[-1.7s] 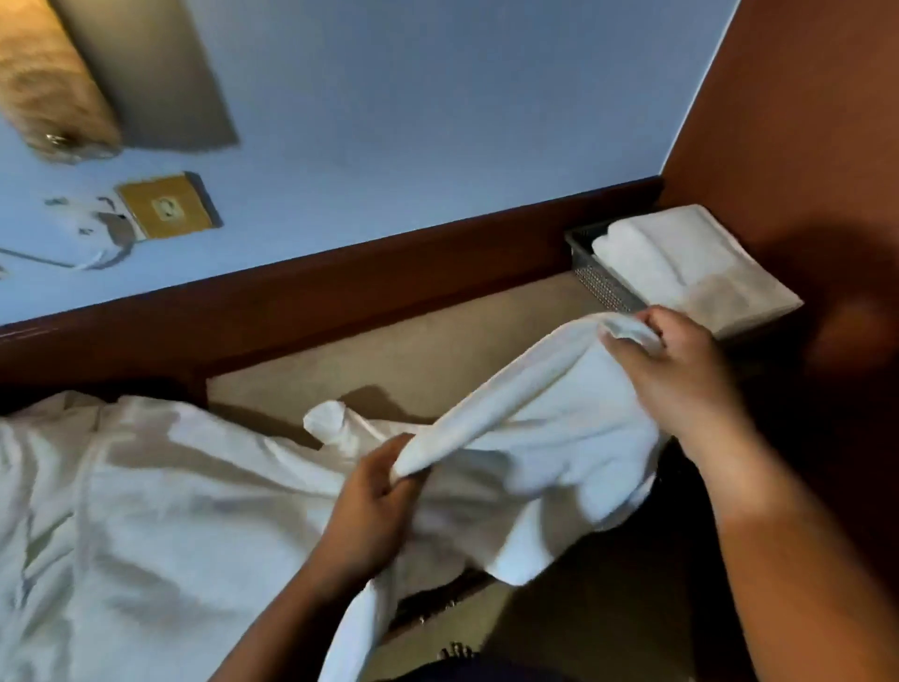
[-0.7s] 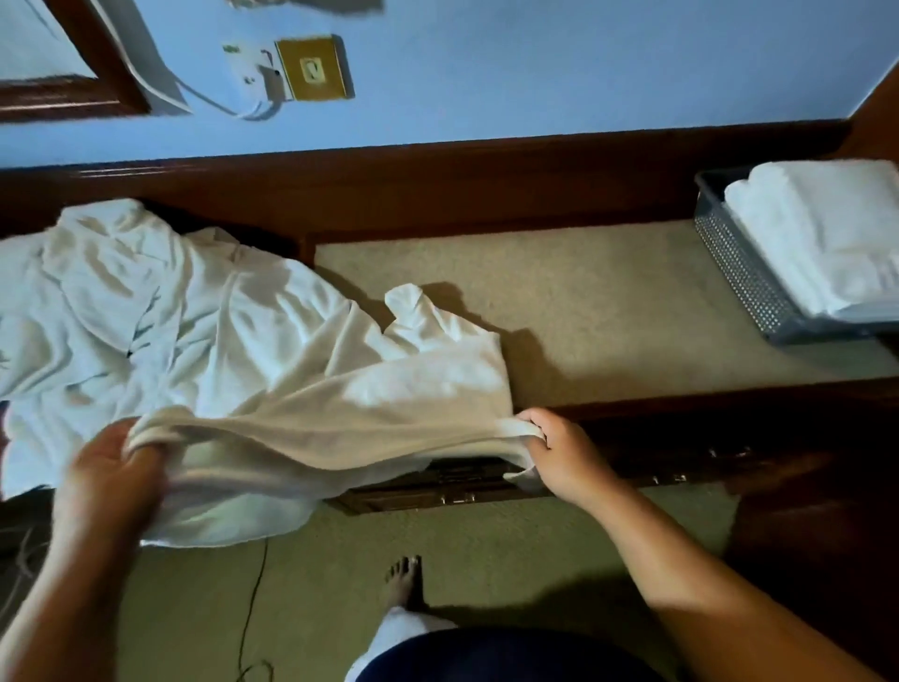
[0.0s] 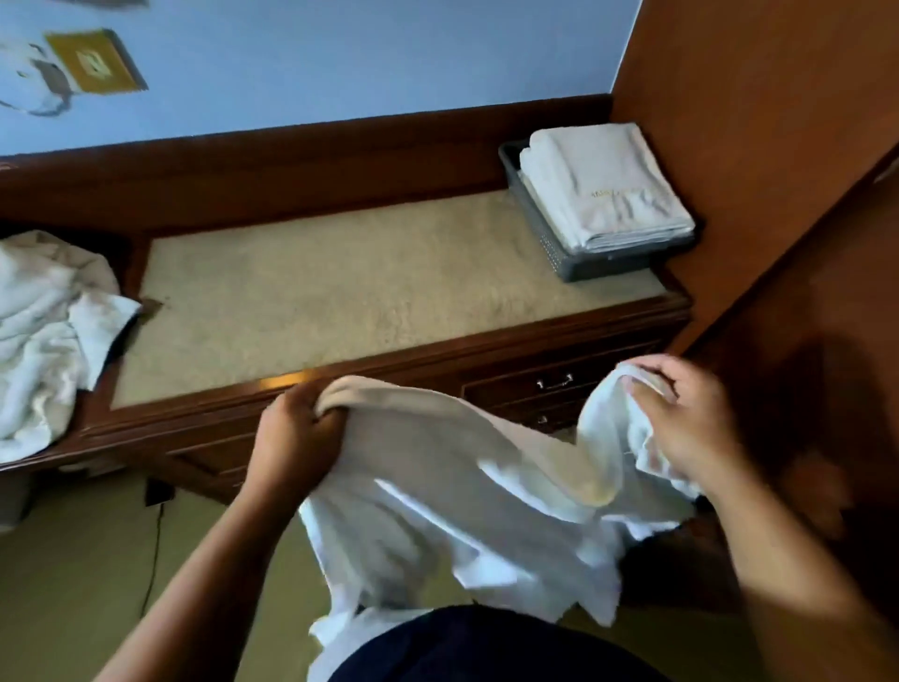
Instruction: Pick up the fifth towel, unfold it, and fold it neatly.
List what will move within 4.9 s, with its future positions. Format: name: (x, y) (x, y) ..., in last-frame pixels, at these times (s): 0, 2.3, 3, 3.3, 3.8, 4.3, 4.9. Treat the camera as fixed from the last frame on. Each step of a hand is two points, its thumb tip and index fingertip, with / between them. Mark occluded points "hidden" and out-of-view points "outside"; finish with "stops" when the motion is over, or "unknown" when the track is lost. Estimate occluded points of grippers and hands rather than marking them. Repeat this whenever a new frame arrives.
white bath towel: (471, 499) (431, 560) (450, 537) (449, 521) (490, 375) hidden outside
left hand: (338, 403)/(351, 398) (342, 473)/(319, 514) (404, 400)/(462, 449) (371, 351)/(395, 352) (465, 141)/(500, 158) unknown
right hand: (630, 382)/(622, 370) (446, 538)/(410, 494) (447, 503)/(459, 491) (442, 491)/(453, 465) outside unknown

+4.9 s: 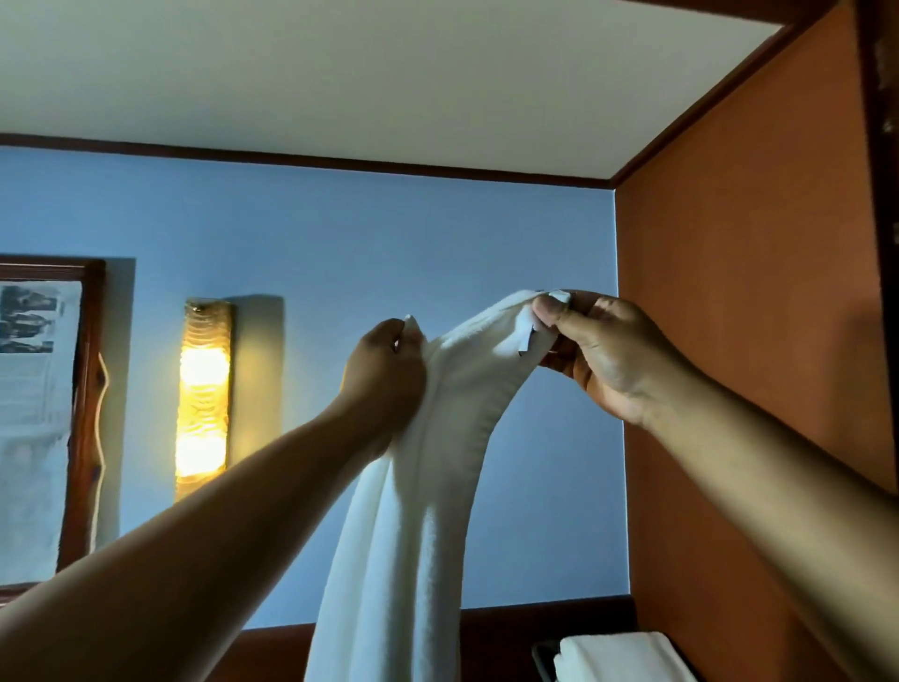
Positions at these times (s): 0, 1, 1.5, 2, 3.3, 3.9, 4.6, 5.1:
white bath towel: (414, 520) outside outside outside outside outside outside outside
left hand: (407, 314)/(415, 357) (271, 577)/(292, 603) outside outside outside outside outside unknown
right hand: (534, 305)/(523, 309) (370, 644)/(368, 628) outside outside outside outside outside outside

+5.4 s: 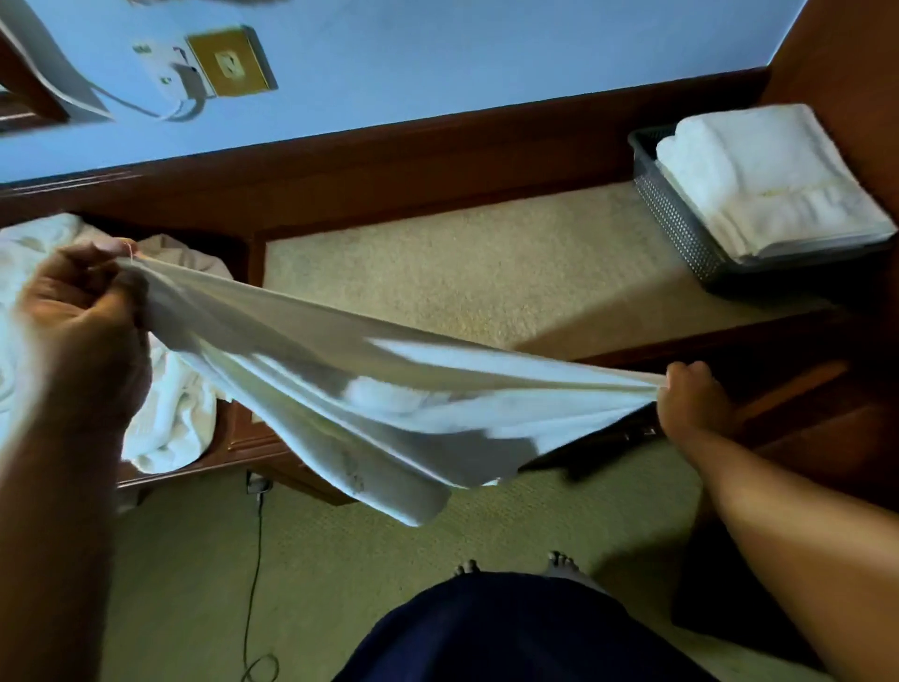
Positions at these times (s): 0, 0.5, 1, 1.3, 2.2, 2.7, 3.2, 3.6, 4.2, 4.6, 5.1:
white bath towel: (393, 401) (430, 415) (431, 421) (379, 447) (430, 454) (431, 392) (398, 387) (432, 418) (430, 426) (422, 418) (379, 411)
right hand: (674, 391)/(676, 389) (718, 309)/(708, 297) (698, 404)/(673, 407) (516, 404)/(506, 387) (424, 374)/(418, 392) (541, 413)/(543, 414) (586, 427)/(583, 415) (501, 412)/(513, 414) (461, 392)/(478, 376) (467, 430)/(480, 419) (597, 465)/(615, 472)

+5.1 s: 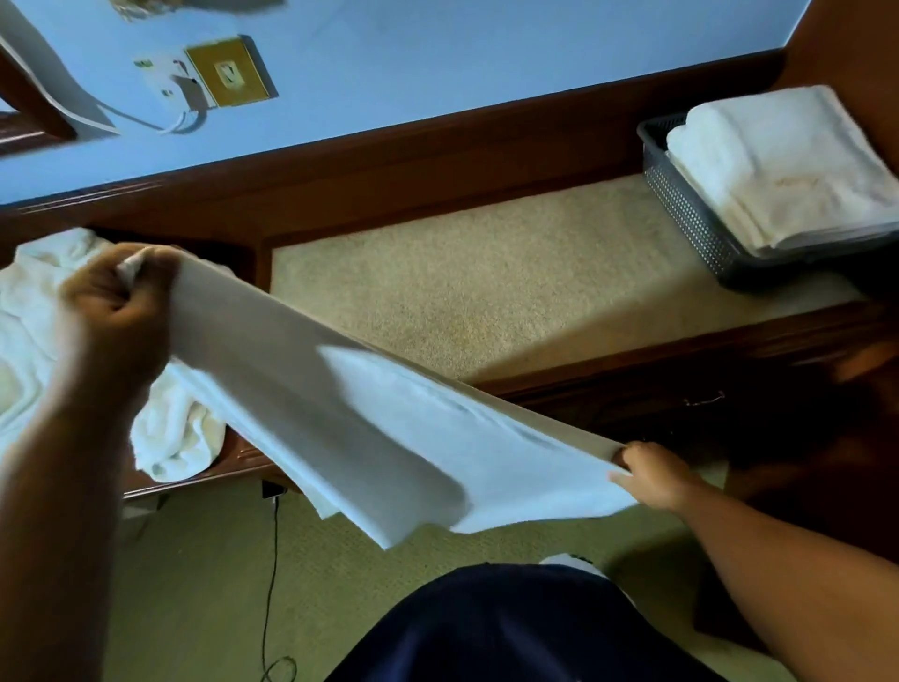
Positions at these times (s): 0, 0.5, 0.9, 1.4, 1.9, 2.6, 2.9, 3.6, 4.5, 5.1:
white bath towel: (379, 422) (497, 400) (507, 341) (490, 302) (487, 299) (491, 310) (490, 316) (494, 313) (489, 302) (443, 297)
left hand: (163, 250)/(184, 268) (209, 380)/(211, 378) (230, 290)/(234, 290) (264, 168)/(262, 161) (326, 232)/(318, 223) (462, 372)/(457, 351) (462, 376)/(459, 353) (490, 408)/(472, 381) (350, 397)/(329, 417) (336, 414)/(321, 421)
right hand: (607, 472)/(627, 478) (710, 273)/(752, 290) (714, 170)/(709, 168) (640, 91)/(636, 90) (593, 183)/(596, 182) (639, 343)/(648, 332) (676, 342)/(711, 334) (699, 359)/(703, 340) (471, 380)/(463, 367) (350, 352)/(315, 354)

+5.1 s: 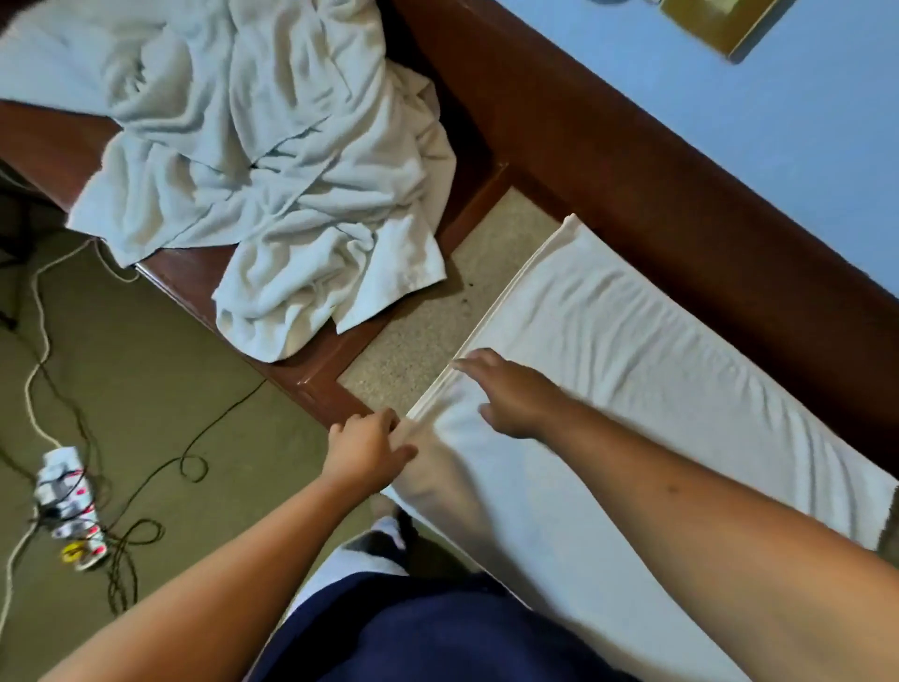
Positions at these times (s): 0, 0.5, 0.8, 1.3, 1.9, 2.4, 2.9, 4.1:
white bath towel: (625, 450) (646, 469) (670, 494) (706, 538) (718, 570) (694, 596) (720, 573) (720, 565)
left hand: (416, 443)/(396, 429) (406, 530)/(397, 528) (466, 618)/(476, 602) (491, 623)/(473, 604) (478, 678)/(470, 641) outside/(467, 655) (444, 622)/(448, 609) (586, 591)/(604, 535)
right hand: (488, 406)/(457, 364) (601, 292)/(590, 295) (724, 344)/(710, 332) (755, 554)/(773, 514) (575, 649)/(605, 669) outside outside outside

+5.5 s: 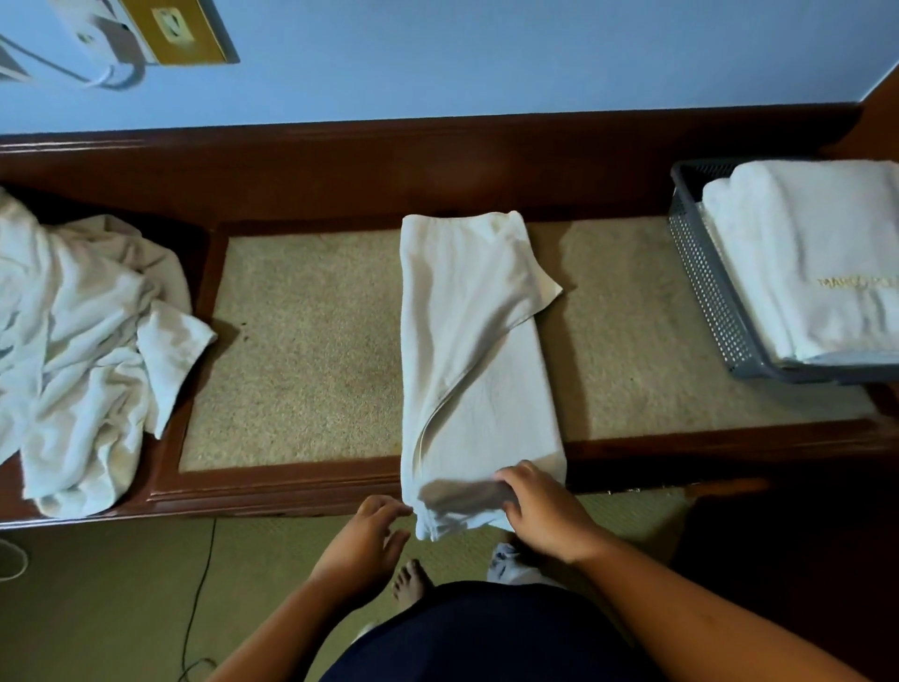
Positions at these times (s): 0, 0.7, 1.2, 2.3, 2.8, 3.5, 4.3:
white bath towel: (478, 366) (472, 339) (466, 317) (473, 357) (474, 370) (480, 309) (464, 288)
left hand: (407, 527)/(412, 504) (456, 443)/(450, 405) (434, 257)/(439, 233) (443, 479)/(404, 471) (451, 514)/(420, 503) (432, 327)/(378, 288) (409, 240)/(405, 246)
right hand: (506, 500)/(493, 476) (503, 424)/(500, 385) (474, 263)/(493, 230) (540, 472)/(563, 445) (543, 489)/(556, 475) (541, 304)/(572, 272) (498, 231)/(517, 234)

